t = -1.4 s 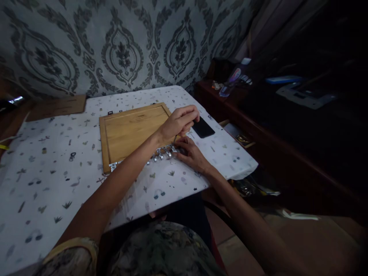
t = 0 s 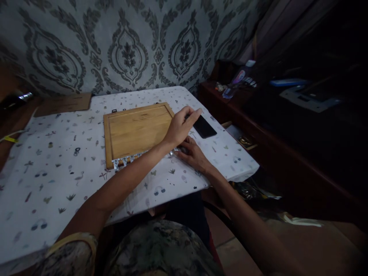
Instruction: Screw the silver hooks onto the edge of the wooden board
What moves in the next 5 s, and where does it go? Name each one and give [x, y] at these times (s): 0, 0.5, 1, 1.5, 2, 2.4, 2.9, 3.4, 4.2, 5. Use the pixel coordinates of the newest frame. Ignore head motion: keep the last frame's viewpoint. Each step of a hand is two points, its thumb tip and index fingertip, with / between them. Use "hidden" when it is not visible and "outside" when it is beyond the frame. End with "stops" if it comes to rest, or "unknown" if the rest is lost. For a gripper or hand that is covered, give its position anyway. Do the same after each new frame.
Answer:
small screwdriver: [186, 120] [185, 129] [184, 124] [179, 119] [179, 129] [178, 113] [177, 131] [176, 120] [180, 129] [182, 129]
left hand: [200, 107]/[192, 120] [209, 108]/[199, 126] [206, 107]/[196, 125] [195, 99]/[188, 119] [198, 106]/[192, 120] [190, 103]/[184, 113] [201, 95]/[193, 117] [189, 101]/[186, 121] [202, 109]/[193, 125] [205, 104]/[195, 124]

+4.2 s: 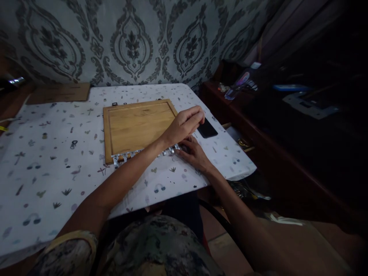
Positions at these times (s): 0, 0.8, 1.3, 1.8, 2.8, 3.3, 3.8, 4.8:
small screwdriver: [186, 127] [188, 127] [190, 113] [188, 127] [182, 119] [187, 118] [187, 118] [184, 123]
left hand: [212, 107]/[200, 123] [215, 103]/[201, 122] [211, 103]/[197, 114] [218, 100]/[203, 122] [196, 95]/[190, 115] [204, 101]/[197, 115] [207, 93]/[196, 116] [202, 100]/[195, 120]

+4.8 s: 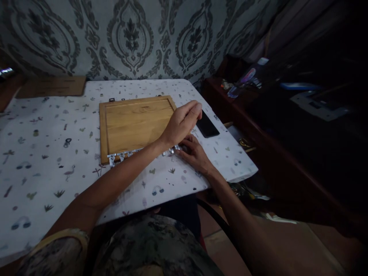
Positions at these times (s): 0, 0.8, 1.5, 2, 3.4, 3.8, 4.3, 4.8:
small screwdriver: [185, 123] [183, 124] [179, 121] [179, 123] [189, 124] [190, 117] [191, 127] [184, 111]
left hand: [207, 98]/[197, 119] [200, 99]/[195, 118] [192, 96]/[190, 114] [192, 100]/[190, 116] [214, 101]/[204, 116] [208, 103]/[200, 119] [221, 101]/[205, 122] [200, 95]/[190, 114]

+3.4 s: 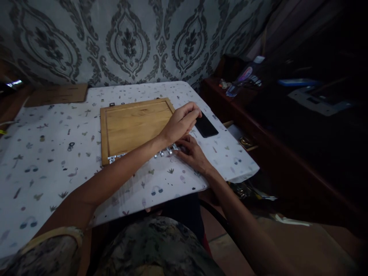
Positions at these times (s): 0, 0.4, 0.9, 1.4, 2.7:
small screwdriver: [184, 125] [185, 118] [186, 127] [178, 113] [179, 111]
left hand: [206, 102]/[197, 116] [200, 103]/[194, 120] [212, 102]/[199, 122] [190, 96]/[184, 115] [193, 95]/[187, 112]

